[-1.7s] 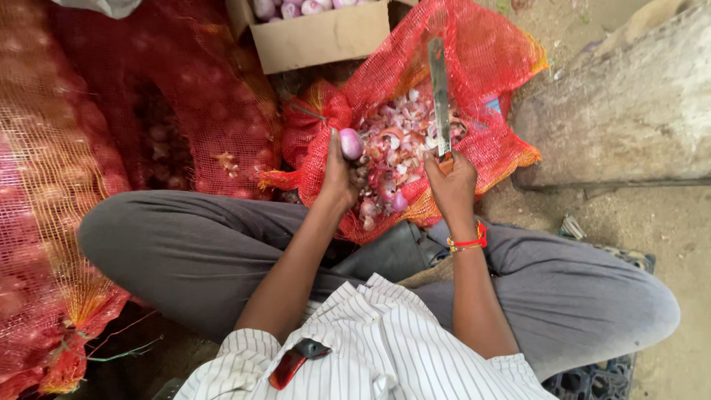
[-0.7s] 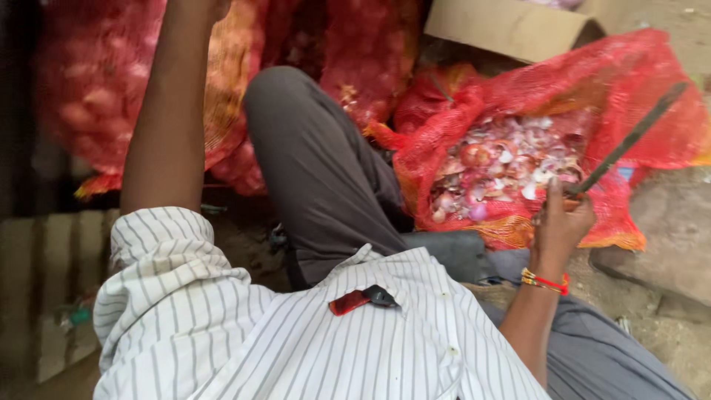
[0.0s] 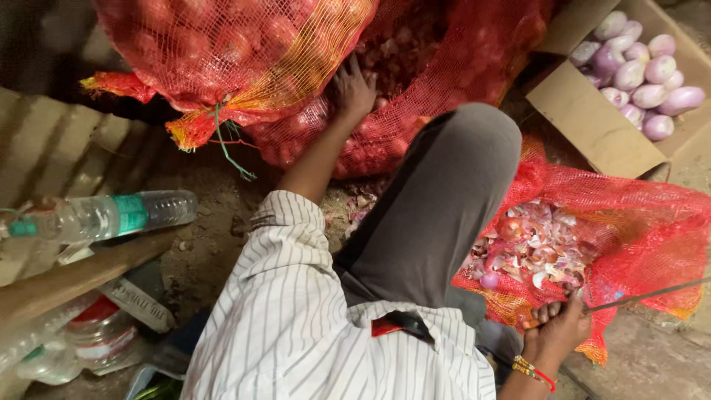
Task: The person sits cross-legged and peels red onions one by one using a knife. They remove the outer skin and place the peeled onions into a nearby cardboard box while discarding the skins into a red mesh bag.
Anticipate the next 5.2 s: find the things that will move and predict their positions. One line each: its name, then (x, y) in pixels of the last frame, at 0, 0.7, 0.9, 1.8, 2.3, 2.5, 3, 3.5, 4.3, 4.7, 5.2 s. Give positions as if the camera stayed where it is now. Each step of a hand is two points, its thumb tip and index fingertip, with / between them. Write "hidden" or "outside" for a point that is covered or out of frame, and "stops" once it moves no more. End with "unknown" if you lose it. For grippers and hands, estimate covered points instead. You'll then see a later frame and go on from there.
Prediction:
long knife with orange handle: (622, 302) (618, 296) (615, 301) (613, 297) (589, 285) (581, 280) (561, 269) (588, 272) (573, 259) (564, 246) (566, 248)
onion with orange-pink skin: hidden hidden hidden (362, 76) hidden hidden hidden (573, 262) (533, 272) (545, 277) (565, 281)
left hand: (382, 74)/(353, 50) (380, 59)/(341, 35) (378, 53)/(341, 33) (371, 80)/(353, 62) (391, 94)/(377, 80) (378, 65)/(381, 52) (531, 132)/(531, 105) (587, 236)/(586, 233) (551, 246)/(553, 262) (554, 252)/(561, 268) (574, 271)/(567, 270)
right hand: (581, 291)/(569, 294) (575, 292)/(561, 303) (574, 294)/(561, 305) (575, 289)/(560, 295) (569, 292)/(554, 300) (554, 298)/(544, 301) (520, 281)/(509, 279) (558, 285)/(552, 280) (534, 282)/(559, 304) (525, 273)/(550, 293) (541, 280)/(521, 270)

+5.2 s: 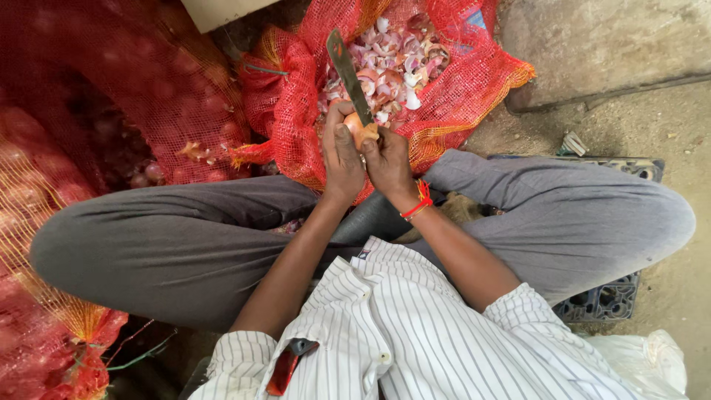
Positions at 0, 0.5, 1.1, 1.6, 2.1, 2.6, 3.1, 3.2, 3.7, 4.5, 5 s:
long knife with orange handle: (354, 91) (343, 89) (382, 57) (364, 59) (343, 97) (339, 93) (334, 98) (334, 97) (370, 68) (354, 95) (313, 120)
onion with orange-pink skin: (359, 130) (355, 133) (365, 125) (333, 111) (352, 129) (361, 136) (356, 130) (355, 129) (354, 116) (354, 121) (350, 114)
left hand: (340, 126)/(361, 114) (329, 108)/(357, 108) (358, 133)/(358, 117) (303, 97)/(330, 87) (328, 102)/(354, 114) (341, 125)/(350, 102) (331, 116)/(347, 98) (331, 113)/(352, 100) (344, 112)/(343, 97) (337, 115)/(352, 95) (342, 112)/(347, 101)
right hand: (364, 140)/(363, 140) (360, 137)/(370, 161) (390, 109)/(383, 131) (403, 94)/(405, 108) (353, 147)/(393, 131) (342, 160)/(383, 125) (350, 135)/(357, 143) (353, 136)/(362, 147) (379, 117)/(391, 144) (361, 137)/(398, 131) (349, 143)/(365, 145)

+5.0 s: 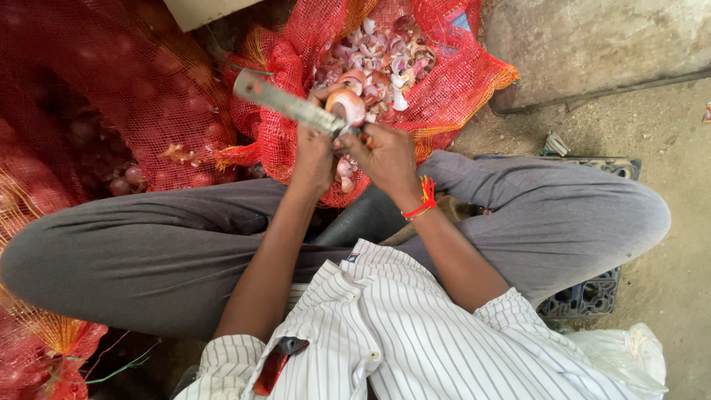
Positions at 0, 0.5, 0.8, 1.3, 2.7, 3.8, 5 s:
long knife with orange handle: (308, 113) (344, 83) (346, 87) (315, 136) (310, 168) (358, 68) (390, 58)
onion with orange-pink skin: (345, 108) (349, 117) (351, 118) (337, 107) (334, 109) (358, 118) (355, 121)
left hand: (338, 105)/(342, 94) (330, 106)/(347, 89) (330, 109)/(349, 89) (319, 97)/(328, 99) (315, 101)/(329, 89) (351, 115)/(355, 93) (370, 138)/(362, 95)
right hand: (344, 138)/(360, 140) (355, 133)/(384, 117) (360, 127)/(377, 114) (351, 141)/(371, 139) (340, 168)/(373, 155) (368, 122)/(383, 108) (380, 108)/(380, 105)

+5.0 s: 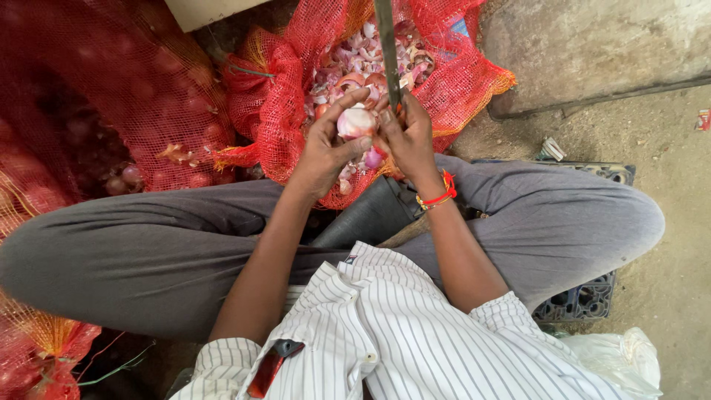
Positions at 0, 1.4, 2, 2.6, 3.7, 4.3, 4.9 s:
long knife with orange handle: (390, 61) (357, 66) (321, 138) (344, 89) stops
onion with orange-pink skin: (355, 123) (341, 128) (345, 117) (349, 123) (353, 120) (341, 114) (353, 121)
left hand: (371, 140)/(363, 97) (323, 104)/(347, 103) (322, 101)/(345, 97) (327, 105)/(349, 99) (334, 106)/(356, 97) (321, 100)/(339, 97) (337, 105)/(351, 104)
right hand: (380, 110)/(380, 108) (365, 125)/(384, 105) (343, 150)/(356, 138) (360, 120)/(371, 120) (360, 129)/(386, 121) (371, 122)/(389, 130) (356, 129)/(393, 124)

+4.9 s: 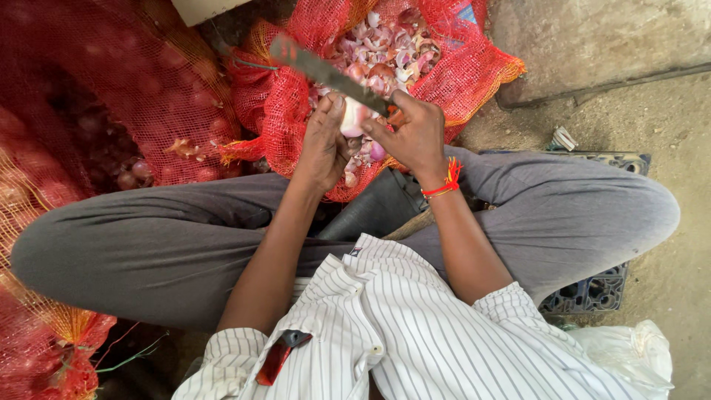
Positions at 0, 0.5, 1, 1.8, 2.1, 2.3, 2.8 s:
long knife with orange handle: (342, 83) (336, 106) (335, 99) (320, 158) (355, 86) (333, 91) (331, 96)
onion with orange-pink skin: (353, 116) (349, 120) (348, 124) (332, 112) (347, 119) (346, 122) (340, 121)
left hand: (338, 100)/(351, 98) (336, 99)/(347, 101) (338, 102)/(346, 108) (318, 93)/(332, 97) (331, 97)/(347, 101) (334, 101)/(344, 102) (331, 97)/(339, 102)
right hand: (357, 123)/(394, 118) (357, 124)/(392, 118) (359, 120)/(392, 119) (356, 150)/(384, 141) (361, 132)/(399, 122) (353, 133)/(392, 118) (354, 122)/(396, 121)

